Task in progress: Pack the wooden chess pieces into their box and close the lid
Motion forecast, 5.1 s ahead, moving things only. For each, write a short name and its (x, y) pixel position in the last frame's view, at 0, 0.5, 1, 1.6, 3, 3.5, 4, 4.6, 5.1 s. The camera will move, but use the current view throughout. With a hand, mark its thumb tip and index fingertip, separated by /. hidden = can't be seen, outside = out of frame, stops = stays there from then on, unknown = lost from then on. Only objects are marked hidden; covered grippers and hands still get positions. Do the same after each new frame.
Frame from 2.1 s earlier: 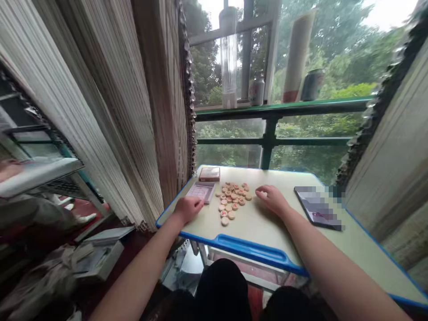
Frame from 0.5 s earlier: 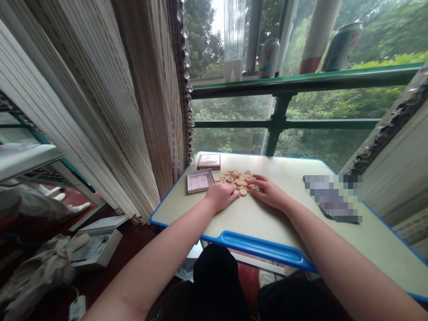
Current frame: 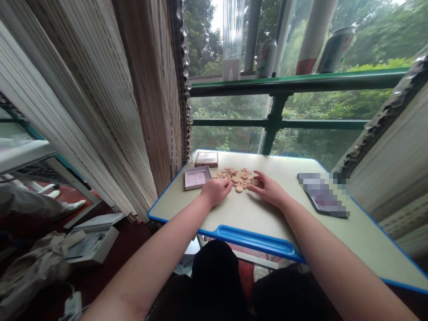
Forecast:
white box tray with red-lined paper: (197, 178) (197, 178) (199, 170) (235, 183) (240, 221) stops
left hand: (231, 182)/(226, 186) (222, 183)/(221, 176) (215, 175)/(214, 175) (246, 203)/(243, 201) (230, 188)/(227, 188) (225, 188)/(228, 188) (230, 186)/(226, 191) (226, 185)/(226, 185) (224, 183)/(225, 184)
right hand: (248, 186)/(252, 170) (247, 189)/(249, 173) (256, 182)/(253, 171) (250, 179)/(250, 169) (251, 180)/(250, 187) (244, 185)/(240, 187) (240, 188)/(241, 193) (238, 184)/(235, 182) (237, 182)/(235, 183)

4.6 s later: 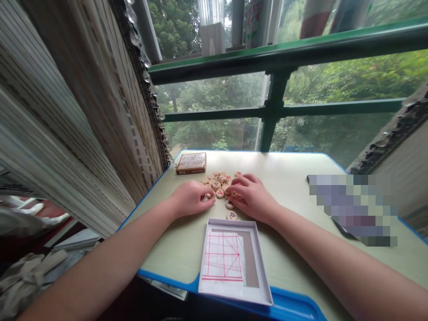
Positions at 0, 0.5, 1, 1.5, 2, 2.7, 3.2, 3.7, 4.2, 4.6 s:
left hand: (213, 200)/(214, 197) (211, 196)/(214, 196) (212, 197)/(212, 196) (213, 198)/(213, 198) (213, 200)/(212, 197) (212, 195)/(206, 201) (213, 197)/(207, 204) (212, 195)/(212, 197) (212, 195)/(208, 199) (212, 194)/(206, 200)
right hand: (229, 197)/(226, 193) (227, 195)/(225, 196) (222, 201)/(223, 200) (221, 203)/(223, 202) (227, 194)/(227, 192) (226, 193)/(232, 200) (233, 186)/(234, 185) (231, 189)/(233, 190) (235, 189)/(235, 188) (235, 192)/(232, 194)

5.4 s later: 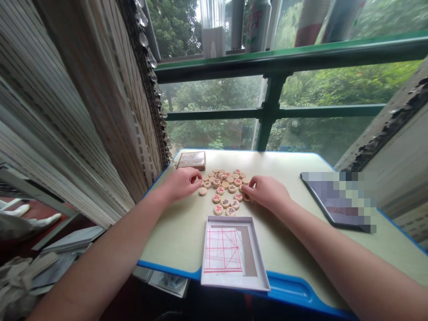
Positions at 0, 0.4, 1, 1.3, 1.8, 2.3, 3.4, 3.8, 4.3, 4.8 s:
left hand: (200, 181)/(201, 182) (208, 185)/(204, 191) (218, 179)/(217, 183) (226, 160)/(225, 167) (231, 176)/(225, 183) (233, 181)/(234, 178) (237, 189)/(232, 190) (236, 188)/(231, 189) (236, 186)/(232, 190) (234, 182)/(233, 184)
right hand: (243, 186)/(251, 191) (241, 187)/(246, 190) (250, 179)/(246, 176) (249, 178)/(247, 178) (255, 183)/(248, 181) (250, 190)/(248, 183) (246, 187)/(245, 189) (257, 191)/(249, 190) (254, 184)/(246, 180) (249, 177)/(247, 179)

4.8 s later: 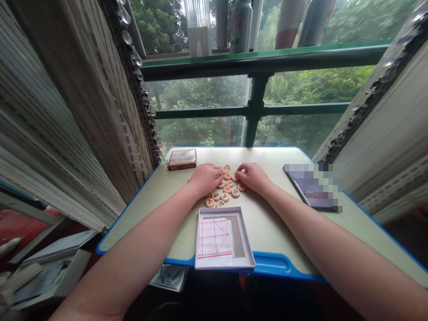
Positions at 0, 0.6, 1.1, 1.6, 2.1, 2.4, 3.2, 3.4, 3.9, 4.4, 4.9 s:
left hand: (223, 177)/(224, 179) (222, 174)/(224, 175) (224, 175)/(218, 178) (222, 175)/(223, 175) (224, 177)/(223, 176) (221, 176)/(222, 173) (211, 170)/(212, 171) (212, 169)/(212, 171) (206, 168)/(210, 166) (208, 166)/(211, 167) (216, 169)/(218, 166)
right hand: (238, 172)/(236, 174) (247, 173)/(239, 168) (246, 176)/(233, 172) (236, 167)/(236, 163) (231, 165)/(226, 165) (232, 169)/(228, 169) (226, 170)/(223, 169) (228, 172)/(223, 173) (231, 169)/(225, 168) (230, 164)/(230, 160) (234, 166)/(230, 163)

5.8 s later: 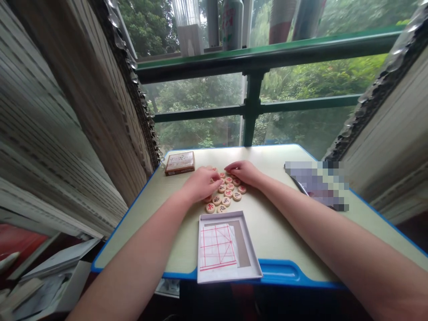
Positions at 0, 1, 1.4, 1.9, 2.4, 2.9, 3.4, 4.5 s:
white box tray with red-lined paper: (227, 246) (227, 246) (227, 246) (227, 246) (227, 246) (232, 236) (232, 226) (234, 226)
left hand: (222, 181)/(219, 184) (228, 201)/(227, 202) (216, 178)/(217, 180) (225, 190)/(220, 190) (231, 204)/(230, 205) (237, 204)/(239, 206) (238, 196)/(239, 198) (216, 198)/(223, 202)
right hand: (231, 171)/(224, 171) (228, 179)/(227, 178) (227, 180)/(230, 179) (228, 186)/(229, 185) (248, 190)/(245, 192) (250, 200)/(248, 197) (244, 204)/(243, 200) (244, 207)/(245, 203)

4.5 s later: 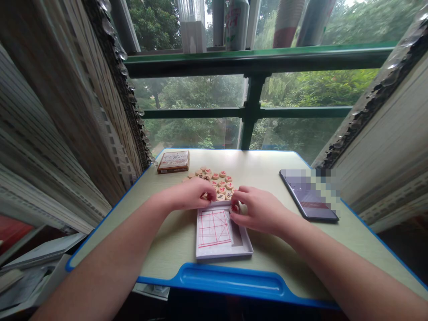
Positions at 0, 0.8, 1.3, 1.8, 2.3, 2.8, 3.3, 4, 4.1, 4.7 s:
pile of wooden chess pieces: (215, 181) (215, 181) (215, 181) (215, 181) (220, 187) (223, 189) (221, 189) (221, 190) (221, 191) (218, 187)
left hand: (206, 201)/(213, 205) (204, 201)/(212, 205) (207, 201)/(212, 204) (212, 178)/(215, 180) (221, 175)/(225, 178) (226, 180)/(226, 178) (219, 182)/(225, 182) (223, 183)/(225, 184) (224, 183)/(224, 185) (228, 180)/(232, 176)
right hand: (234, 212)/(235, 208) (234, 209)/(232, 208) (234, 206)/(234, 206) (232, 186)/(227, 179) (231, 183)/(225, 180) (233, 185)/(229, 180) (233, 186)/(227, 184) (231, 187)/(227, 183) (231, 188)/(227, 184) (235, 183)/(232, 177)

